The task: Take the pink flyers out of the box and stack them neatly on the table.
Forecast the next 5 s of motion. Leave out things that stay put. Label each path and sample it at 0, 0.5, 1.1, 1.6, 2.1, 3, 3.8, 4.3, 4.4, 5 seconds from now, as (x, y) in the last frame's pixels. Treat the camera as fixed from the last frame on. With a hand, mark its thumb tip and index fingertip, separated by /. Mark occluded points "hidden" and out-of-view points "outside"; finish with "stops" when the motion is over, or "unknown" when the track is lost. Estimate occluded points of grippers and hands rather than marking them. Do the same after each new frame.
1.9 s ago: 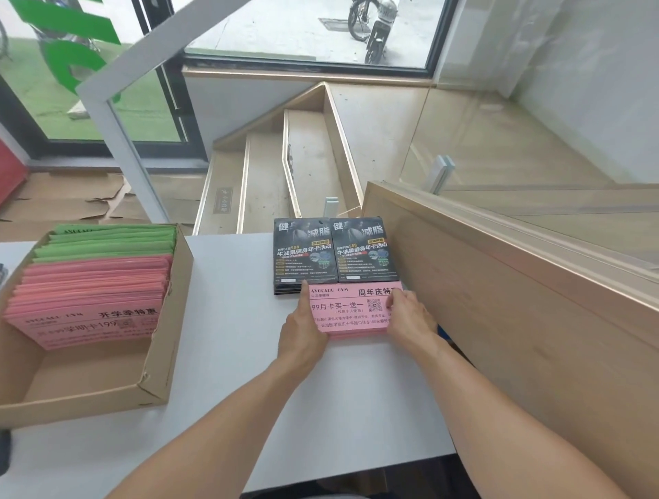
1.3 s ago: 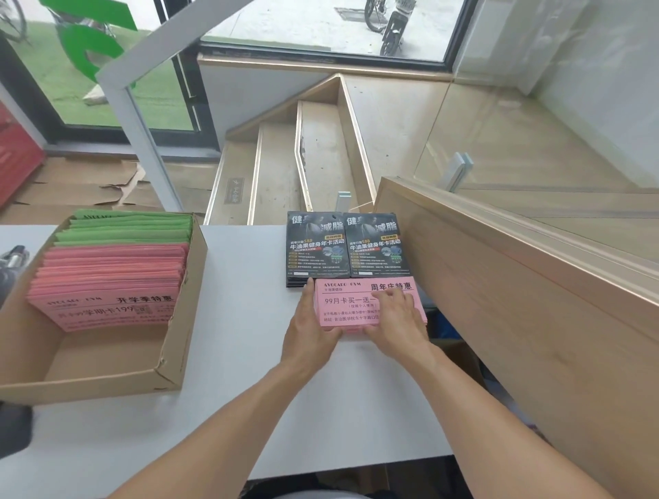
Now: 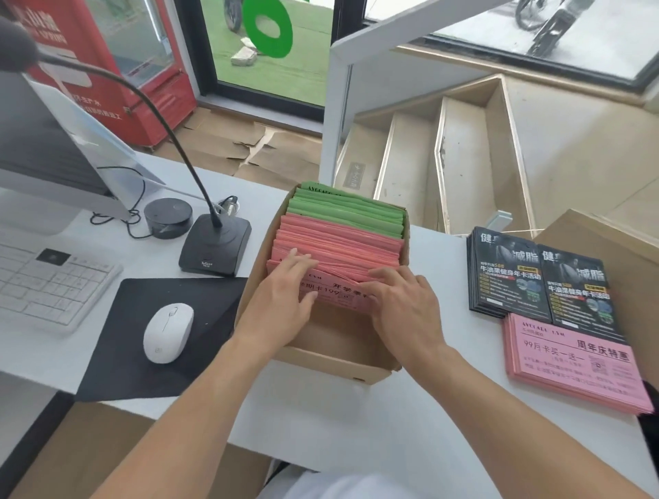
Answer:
bunch of pink flyers: (327, 290) (326, 289) (328, 289) (350, 288) (560, 380) (608, 450) (597, 434) (601, 440) (602, 438) (597, 434)
left hand: (315, 290)/(317, 257) (315, 290)/(316, 247) (320, 292)/(317, 251) (308, 278)/(304, 229) (492, 360)/(514, 347) (536, 416)/(547, 369) (535, 441)/(532, 371) (539, 452)/(527, 375) (539, 454)/(525, 375) (439, 349)/(438, 312)
right hand: (374, 300)/(362, 291) (366, 302)/(354, 277) (370, 303)/(353, 283) (400, 292)/(387, 249) (613, 396)/(600, 369) (648, 454)/(654, 412) (624, 470)/(630, 441) (612, 464)/(621, 429) (611, 461)/(614, 424) (463, 364)/(459, 342)

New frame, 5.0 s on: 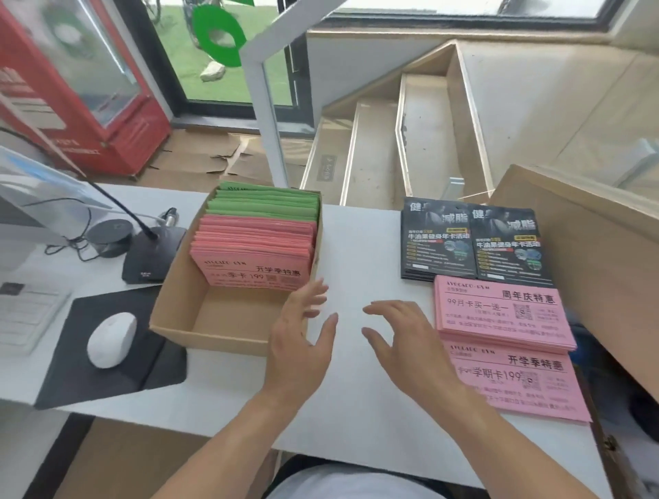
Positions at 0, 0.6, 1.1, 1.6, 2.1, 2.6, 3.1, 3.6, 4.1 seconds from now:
bunch of pink flyers: (252, 271) (244, 267) (243, 270) (244, 264) (422, 351) (499, 430) (528, 393) (514, 394) (503, 379)
left hand: (333, 316)/(323, 281) (229, 280)/(213, 231) (232, 282)/(215, 235) (223, 272)/(216, 266) (376, 355)/(384, 341) (445, 413)/(460, 400) (471, 368)/(484, 334) (479, 436)/(486, 376) (462, 397)/(486, 379)
right hand: (367, 328)/(365, 308) (274, 278)/(269, 255) (281, 280)/(267, 272) (293, 258)/(269, 244) (473, 351)/(456, 323) (549, 451)/(540, 422) (585, 388)/(581, 354) (556, 441)/(549, 407) (555, 414)/(553, 380)

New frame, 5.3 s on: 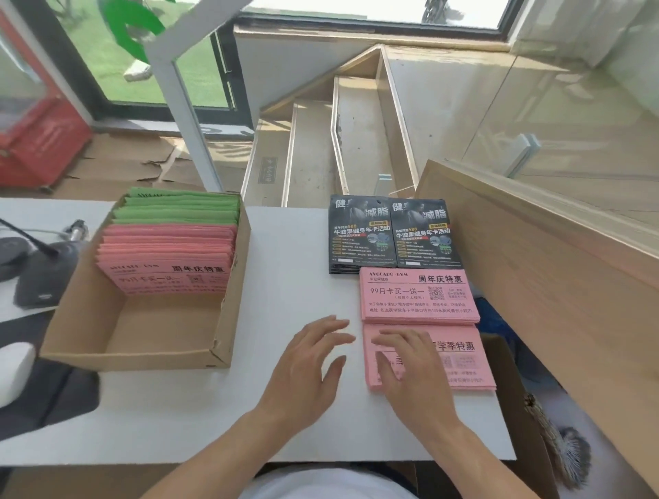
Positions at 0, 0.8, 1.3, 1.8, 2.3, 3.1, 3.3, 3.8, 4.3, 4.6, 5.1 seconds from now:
bunch of pink flyers: (167, 278) (159, 273) (154, 276) (146, 280) (147, 277) (360, 393) (360, 403) (357, 400) (423, 368) (418, 360) (428, 356)
left hand: (340, 355)/(351, 339) (152, 284)/(140, 242) (147, 288)/(143, 259) (146, 285)/(141, 261) (127, 276)/(133, 259) (326, 389)/(331, 372) (327, 406)/(334, 372) (301, 396)/(321, 372) (371, 341)/(370, 315) (379, 346)/(356, 305) (382, 387)/(375, 353)
right hand: (381, 359)/(375, 342) (200, 285)/(191, 257) (210, 289)/(187, 278) (196, 282)/(163, 252) (230, 270)/(186, 234) (397, 401)/(379, 372) (393, 417)/(380, 384) (405, 412)/(390, 381) (464, 351)/(454, 321) (456, 352)/(458, 322) (468, 382)/(469, 355)

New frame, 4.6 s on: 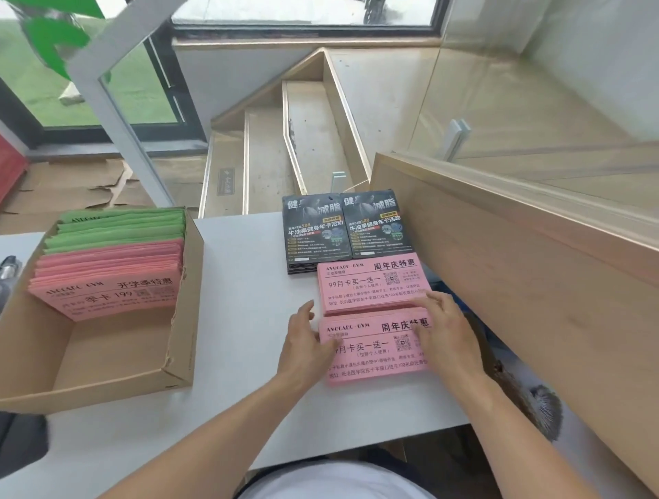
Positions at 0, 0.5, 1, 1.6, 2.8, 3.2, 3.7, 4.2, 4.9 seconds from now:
bunch of pink flyers: (375, 344) (382, 340) (384, 338) (388, 337) (399, 328) stops
bunch of pink flyers: (107, 295) (107, 295) (107, 295) (107, 295) (113, 295) (111, 294) (111, 298) (116, 300) (91, 296)
left hand: (339, 337)/(313, 301) (347, 376)/(337, 345) (359, 369)/(337, 338) (329, 359)/(303, 312) (87, 306)/(65, 265) (86, 304)/(68, 266) (81, 303)/(61, 265) (77, 305)/(63, 268) (42, 299)/(28, 267)
right hand: (412, 330)/(410, 302) (427, 357)/(425, 331) (427, 355)/(427, 324) (351, 358)/(350, 332) (170, 303)/(143, 290) (162, 296)/(136, 293) (158, 297)/(134, 296) (156, 300)/(124, 292) (119, 279)/(77, 262)

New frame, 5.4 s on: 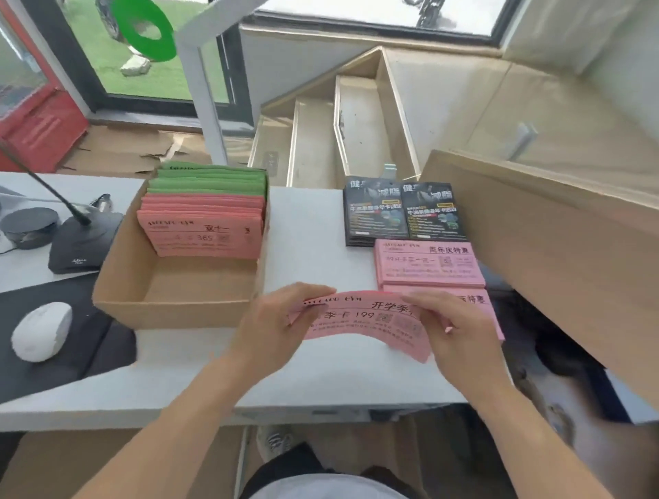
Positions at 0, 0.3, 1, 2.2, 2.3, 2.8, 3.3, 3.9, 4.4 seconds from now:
bunch of pink flyers: (369, 319) (433, 365) (437, 311) (436, 302) stops
left hand: (317, 304)/(329, 291) (379, 355)/(395, 347) (403, 298)/(382, 261) (322, 269)/(317, 237) (278, 257)/(273, 229) (180, 235)/(172, 193) (175, 241)/(165, 196) (177, 236)/(165, 198) (181, 236)/(169, 202)
right hand: (421, 312)/(404, 296) (479, 366)/(471, 350) (487, 301)/(481, 267) (369, 289)/(363, 268) (335, 278)/(328, 261) (231, 240)/(215, 212) (244, 244)/(221, 234) (239, 232)/(217, 217) (236, 234)/(217, 224)

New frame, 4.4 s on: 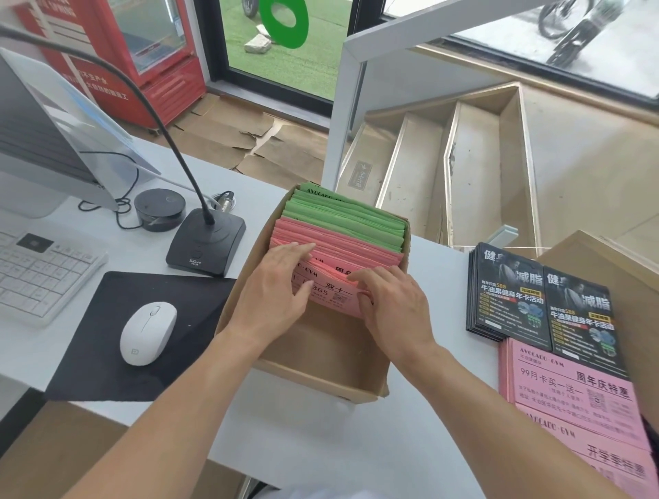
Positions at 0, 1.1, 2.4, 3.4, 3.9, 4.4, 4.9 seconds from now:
bunch of pink flyers: (329, 288) (363, 263) (607, 458) (567, 390) (572, 391) stops
left hand: (311, 281)/(311, 240) (297, 259)/(311, 239) (539, 428)/(549, 433) (530, 372)/(516, 344) (554, 391)/(533, 359) (432, 304)/(440, 287) (298, 267)/(312, 247)
right hand: (368, 295)/(353, 279) (417, 274)/(416, 254) outside (615, 413)/(625, 388) (597, 422)/(593, 398) (480, 358)/(474, 335) (383, 297)/(362, 276)

